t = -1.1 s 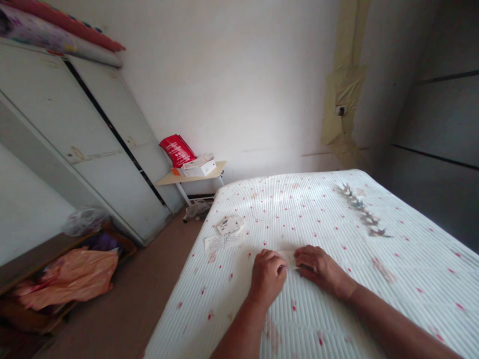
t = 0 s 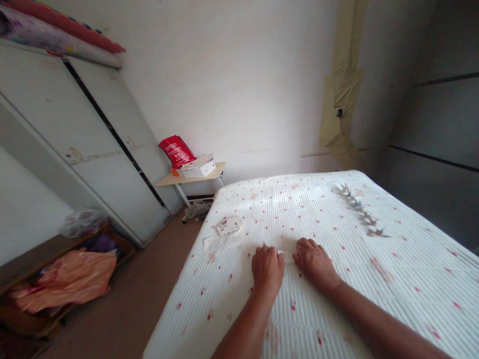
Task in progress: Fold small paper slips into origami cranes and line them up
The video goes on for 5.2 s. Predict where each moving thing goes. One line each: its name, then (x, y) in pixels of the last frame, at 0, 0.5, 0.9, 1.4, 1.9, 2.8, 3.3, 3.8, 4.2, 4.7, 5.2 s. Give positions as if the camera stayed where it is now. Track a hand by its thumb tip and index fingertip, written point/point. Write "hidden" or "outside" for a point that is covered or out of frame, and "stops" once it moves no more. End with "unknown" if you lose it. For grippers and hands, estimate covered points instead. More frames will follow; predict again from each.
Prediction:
left hand: (278, 255)/(276, 257) (277, 256)/(276, 256) (277, 256)/(280, 256) (281, 260)/(280, 257) (282, 261)/(280, 257) (275, 261)/(280, 257) (283, 261)/(279, 257) (273, 261)/(278, 257) (267, 262)/(275, 256) (272, 266)/(277, 254) (275, 265)/(282, 262)
right hand: (297, 253)/(298, 256) (297, 252)/(300, 257) (298, 252)/(296, 253) (292, 258)/(297, 254) (300, 259)/(298, 255) (300, 254)/(297, 250) (300, 261)/(295, 255) stops

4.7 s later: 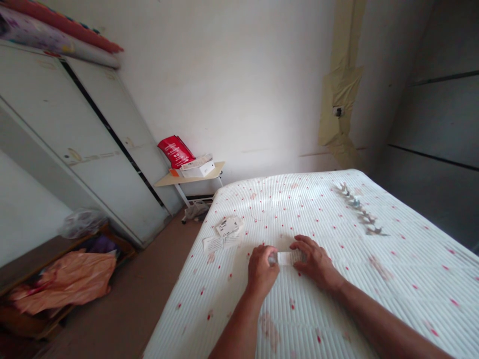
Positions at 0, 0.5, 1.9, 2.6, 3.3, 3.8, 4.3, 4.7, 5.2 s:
left hand: (271, 265)/(277, 253) (274, 265)/(281, 261) (278, 261)/(282, 259) (280, 261)/(282, 263) (284, 258)/(280, 253) (284, 257)/(278, 246) (283, 257)/(280, 247) (282, 259)/(281, 248) (286, 264)/(287, 251)
right hand: (302, 263)/(291, 249) (300, 262)/(296, 263) (294, 257)/(295, 257) (292, 259)/(296, 259) (288, 256)/(296, 258) (287, 258)/(291, 259) stops

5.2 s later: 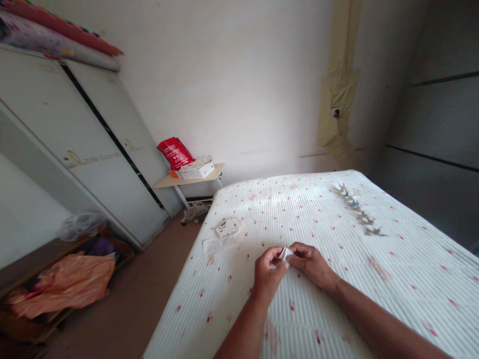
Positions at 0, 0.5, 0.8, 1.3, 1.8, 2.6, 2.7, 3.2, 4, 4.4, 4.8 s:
small white paper slip: (285, 254) (284, 254) (284, 254) (284, 256) (284, 254) (286, 257) (287, 258) (289, 264) (290, 266) stops
left hand: (285, 265)/(286, 253) (284, 262)/(285, 252) (283, 262)/(284, 253) (283, 263)/(286, 255) (284, 261)/(282, 249) (284, 265)/(281, 244) (286, 266)/(282, 244) (285, 269)/(282, 245) (283, 262)/(285, 265) stops
right hand: (287, 258)/(290, 261) (286, 258)/(288, 262) (286, 257)/(288, 261) (286, 257)/(288, 255) (286, 257)/(293, 261) (291, 266)/(294, 269) (295, 267)/(297, 270) (294, 261)/(293, 257) (288, 259)/(292, 266) (294, 261)/(293, 269) (296, 263)/(294, 262)

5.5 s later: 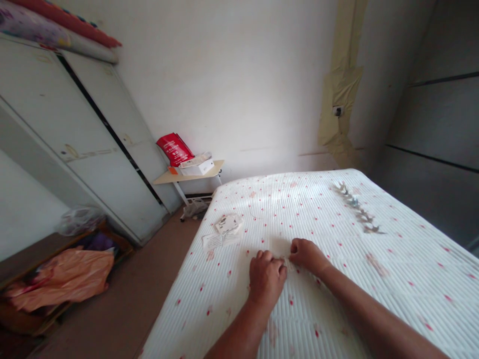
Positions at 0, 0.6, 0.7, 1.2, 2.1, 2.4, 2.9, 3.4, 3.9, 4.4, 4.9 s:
left hand: (284, 267)/(284, 264) (283, 269)/(284, 264) (283, 268)/(284, 264) (281, 270)/(284, 261) (280, 271)/(284, 260) (277, 266)/(281, 266) (280, 282)/(285, 271) (280, 282)/(286, 272) (278, 278)/(284, 268) (281, 270)/(282, 263) (275, 264)/(278, 256)
right hand: (295, 256)/(293, 255) (295, 266)/(295, 261) (296, 266)/(295, 260) (300, 265)/(295, 259) (294, 262)/(290, 262) (295, 259)/(291, 263) (287, 259)/(290, 259) (283, 252)/(289, 253) (290, 252)/(287, 249) (296, 265)/(287, 260) (294, 264)/(289, 266)

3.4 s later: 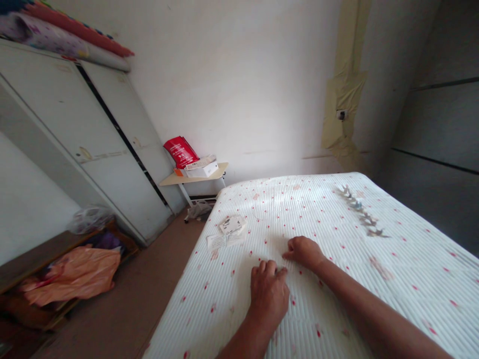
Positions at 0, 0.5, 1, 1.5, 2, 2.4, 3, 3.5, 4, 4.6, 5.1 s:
left hand: (282, 283)/(289, 273) (280, 279)/(287, 269) (284, 271)/(285, 264) (278, 265)/(281, 258) (280, 266)/(284, 258) (279, 267)/(285, 260) (278, 265)/(286, 258) (278, 266)/(284, 255) (276, 269)/(282, 260) (279, 269)/(283, 261) (281, 269)/(286, 264)
right hand: (286, 254)/(292, 254) (292, 254)/(289, 251) (299, 266)/(290, 262) (296, 266)/(292, 267) (297, 266)/(291, 267) (298, 267)/(292, 267) (298, 267)/(292, 267) (297, 267)/(293, 268) (295, 264)/(292, 268) (298, 267)/(292, 269) (298, 268)/(289, 259)

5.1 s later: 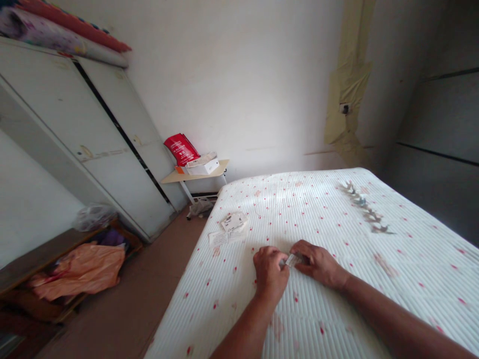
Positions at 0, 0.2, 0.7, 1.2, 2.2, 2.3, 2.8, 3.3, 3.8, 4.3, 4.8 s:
right hand: (301, 265)/(291, 256) (302, 264)/(295, 260) (298, 257)/(295, 257) (303, 268)/(295, 264) (299, 261)/(296, 266) (300, 261)/(296, 266) (301, 262)/(299, 268) (299, 261)/(301, 270) (300, 263)/(296, 267) (301, 263)/(297, 268) (299, 257)/(300, 265)

